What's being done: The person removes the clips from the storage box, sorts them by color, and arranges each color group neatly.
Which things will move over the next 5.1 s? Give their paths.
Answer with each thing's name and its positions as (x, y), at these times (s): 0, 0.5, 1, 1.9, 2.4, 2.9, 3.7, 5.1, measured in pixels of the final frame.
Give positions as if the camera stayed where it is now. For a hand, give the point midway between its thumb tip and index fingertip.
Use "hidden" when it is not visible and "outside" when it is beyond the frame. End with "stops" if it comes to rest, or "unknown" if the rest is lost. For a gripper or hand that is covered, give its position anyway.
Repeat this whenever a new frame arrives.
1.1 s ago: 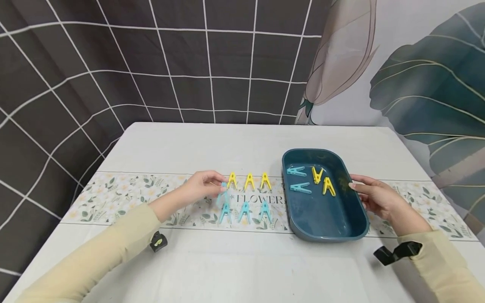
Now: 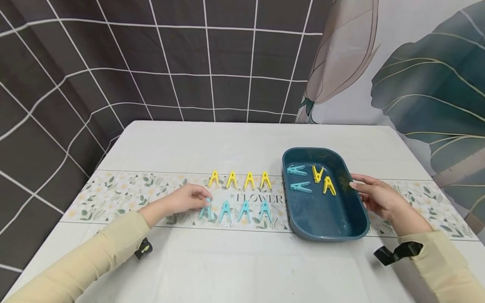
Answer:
left hand: (213, 203) (211, 202) (213, 189) (259, 173) (295, 176) (322, 179) (345, 172) (349, 177)

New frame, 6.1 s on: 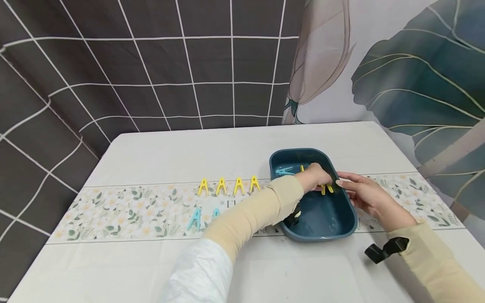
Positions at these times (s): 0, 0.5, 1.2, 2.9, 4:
yellow clothespin: (327, 188) (328, 177) (317, 170) (237, 161) (198, 165)
left hand: (334, 182) (336, 174) (326, 165) (245, 156) (203, 160)

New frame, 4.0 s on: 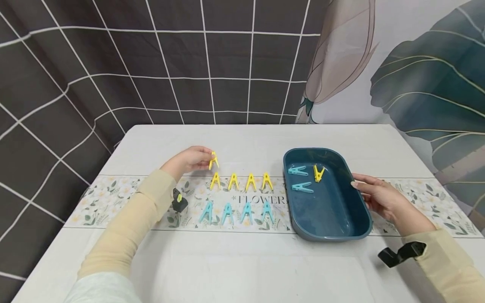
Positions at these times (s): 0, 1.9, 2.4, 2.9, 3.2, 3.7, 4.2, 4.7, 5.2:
yellow clothespin: (214, 161) (198, 180) stops
left hand: (217, 156) (202, 176) (200, 177) (206, 163) (226, 154) (268, 157) (303, 171) (314, 184) (317, 189)

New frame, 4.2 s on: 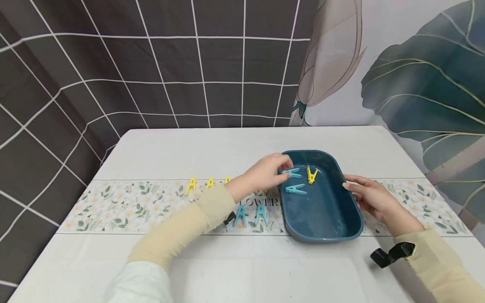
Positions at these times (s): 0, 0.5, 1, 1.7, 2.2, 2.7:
light blue clothespin: (296, 189) (296, 189) (302, 194) (301, 195) (301, 185) (283, 174)
left hand: (295, 172) (307, 185) (311, 190) (308, 188) (308, 181) (288, 173)

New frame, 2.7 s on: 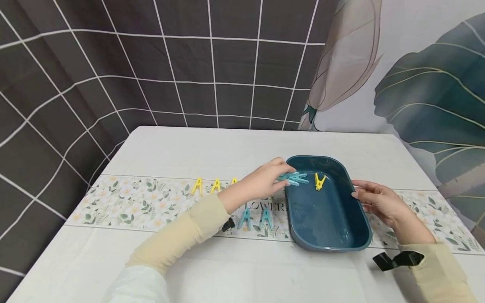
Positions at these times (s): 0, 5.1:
left hand: (297, 179) (249, 197)

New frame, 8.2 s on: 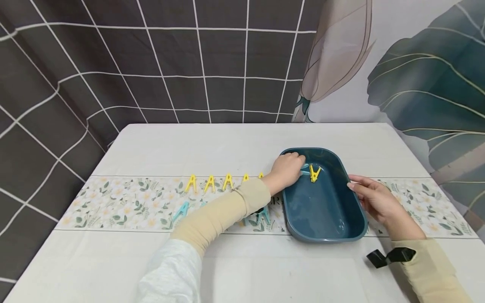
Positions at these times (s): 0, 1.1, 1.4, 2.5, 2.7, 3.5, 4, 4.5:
light blue clothespin: (305, 170) (306, 161) (302, 163) (268, 173) (260, 174) (225, 181) (200, 188) (177, 195)
left hand: (306, 167) (313, 164) (308, 164) (275, 170) (266, 171) (230, 176) (204, 183) (179, 190)

